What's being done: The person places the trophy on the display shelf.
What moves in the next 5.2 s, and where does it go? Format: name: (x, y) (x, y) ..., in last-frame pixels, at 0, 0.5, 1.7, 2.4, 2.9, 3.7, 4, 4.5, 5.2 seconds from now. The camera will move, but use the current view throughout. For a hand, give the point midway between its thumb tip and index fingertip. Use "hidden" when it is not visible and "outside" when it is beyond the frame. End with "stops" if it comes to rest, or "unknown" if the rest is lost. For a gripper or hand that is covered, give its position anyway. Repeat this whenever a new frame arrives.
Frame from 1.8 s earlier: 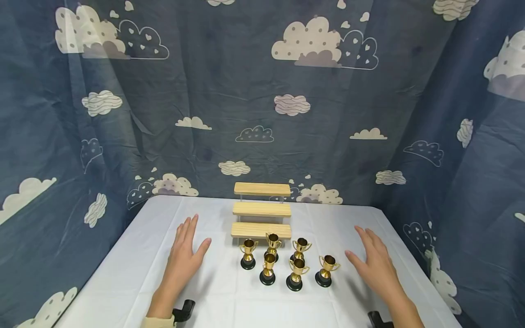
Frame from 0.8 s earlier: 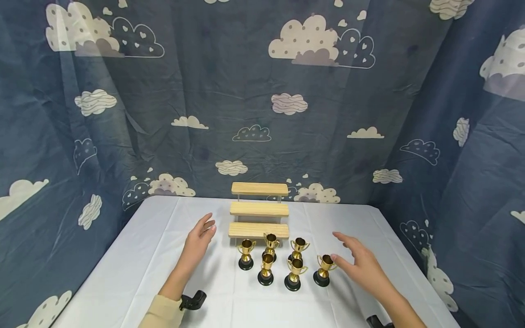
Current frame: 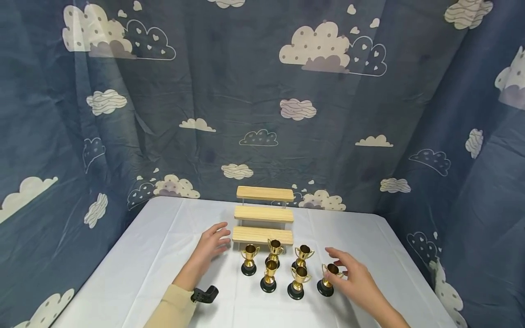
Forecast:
small gold trophy with black base: (328, 280) (328, 280) (329, 280) (330, 280) (330, 279) (330, 270) (331, 267) (332, 263) (332, 257)
left hand: (235, 225) (239, 227) (243, 232) stops
right hand: (329, 258) (329, 262) (331, 267) (335, 267) (335, 266) (337, 259) (338, 255) (339, 251) (340, 244)

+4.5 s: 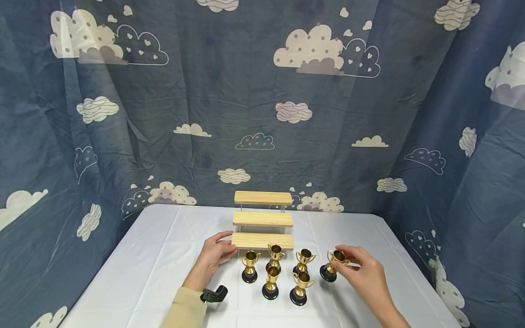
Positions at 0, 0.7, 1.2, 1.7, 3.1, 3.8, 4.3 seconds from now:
small gold trophy with black base: (333, 266) (333, 260) (333, 256) (329, 248) (316, 235) (308, 229) (301, 219)
right hand: (340, 254) (341, 247) (341, 243) (338, 236) (325, 224) (317, 218) (309, 209)

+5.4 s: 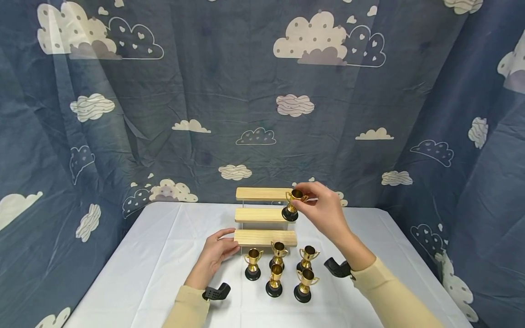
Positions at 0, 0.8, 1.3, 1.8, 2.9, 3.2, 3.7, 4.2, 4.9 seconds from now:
small gold trophy with black base: (293, 205) (284, 194) (280, 194) (276, 189) (265, 184) stops
right hand: (300, 195) (291, 184) (285, 184) (281, 178) (270, 173) stops

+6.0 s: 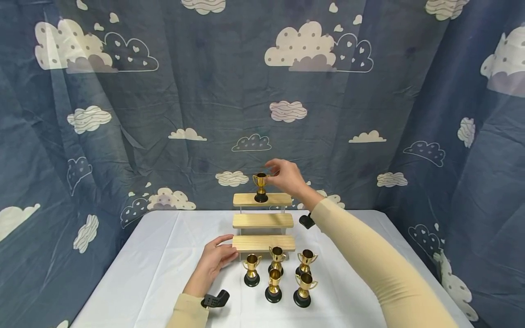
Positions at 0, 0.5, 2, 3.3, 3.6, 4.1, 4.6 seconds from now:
right hand: (272, 172) (278, 172) (293, 191) (306, 217) (309, 220) (314, 230) (316, 237)

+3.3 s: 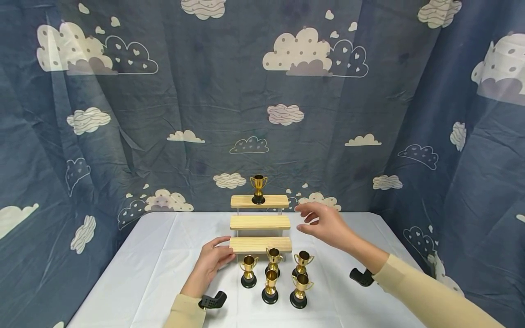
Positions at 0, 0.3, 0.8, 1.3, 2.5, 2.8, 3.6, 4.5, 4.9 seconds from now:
right hand: (303, 218) (306, 221) (310, 231) (313, 238) (309, 251) (307, 253) stops

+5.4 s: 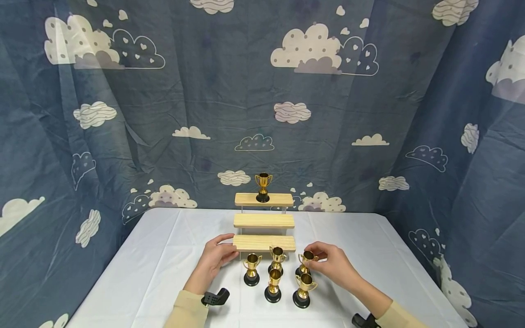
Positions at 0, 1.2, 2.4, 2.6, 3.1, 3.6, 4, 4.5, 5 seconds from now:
small gold trophy with black base: (306, 264) (307, 262) (308, 255) (307, 253) (307, 250) (304, 247) (302, 244) (300, 241) (298, 238)
right hand: (311, 256) (313, 251) (314, 244) (314, 242) (313, 240) (312, 236) (310, 234) (308, 230) (306, 227)

